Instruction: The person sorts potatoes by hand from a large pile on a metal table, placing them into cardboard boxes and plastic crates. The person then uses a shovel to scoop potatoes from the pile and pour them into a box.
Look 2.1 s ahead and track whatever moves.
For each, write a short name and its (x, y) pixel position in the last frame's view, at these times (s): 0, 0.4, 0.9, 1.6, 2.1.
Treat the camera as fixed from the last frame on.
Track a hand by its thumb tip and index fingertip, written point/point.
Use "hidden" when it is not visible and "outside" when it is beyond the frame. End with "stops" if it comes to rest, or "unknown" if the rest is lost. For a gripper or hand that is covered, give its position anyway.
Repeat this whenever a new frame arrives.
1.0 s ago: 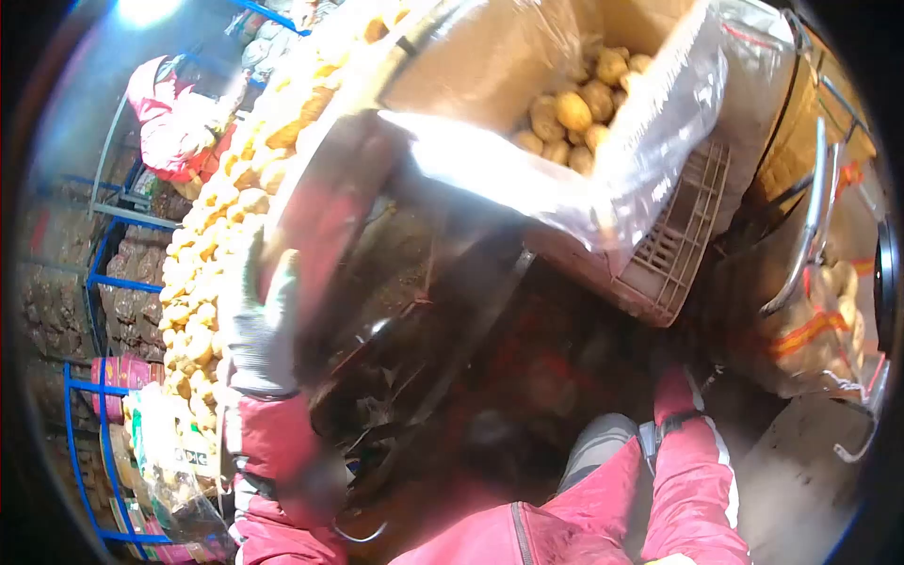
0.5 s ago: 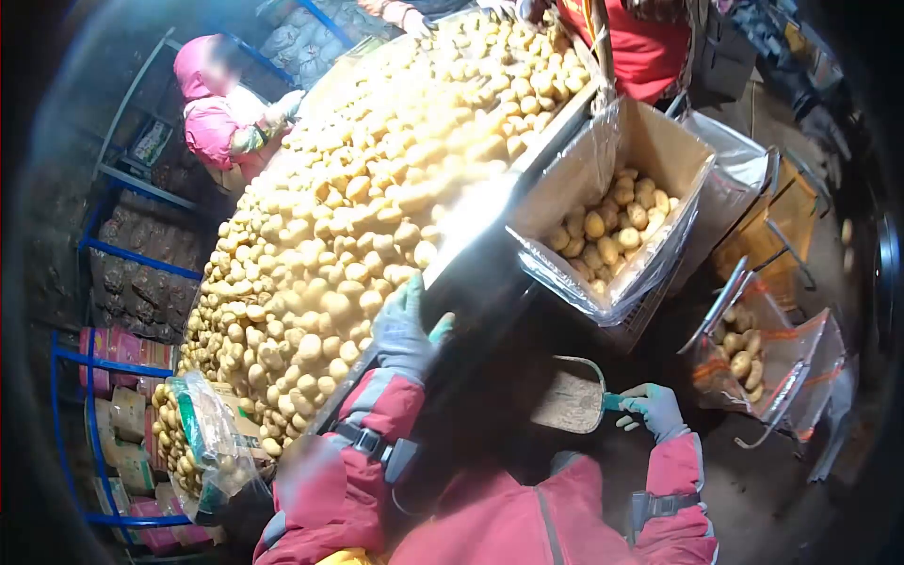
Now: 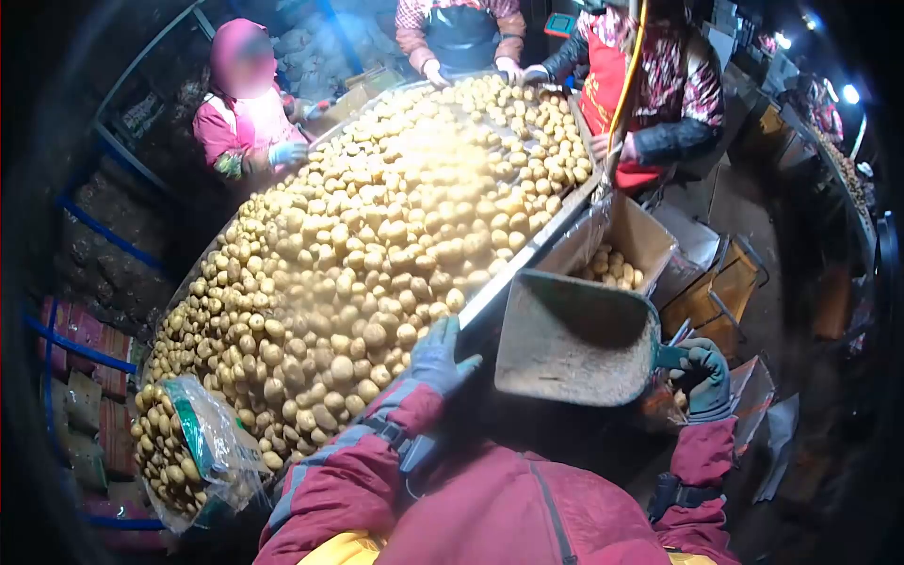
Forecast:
green metal scoop shovel: (582, 342) (440, 239) (368, 236) (373, 225) (379, 220)
left hand: (476, 361)/(450, 315) (436, 294)/(457, 288) (360, 268)/(368, 272) (353, 241)/(357, 249) (363, 233)/(367, 241)
right hand: (696, 353)/(684, 345) (526, 275)/(523, 269) (428, 278)/(420, 287) (472, 163)/(467, 153) (490, 162)/(491, 156)

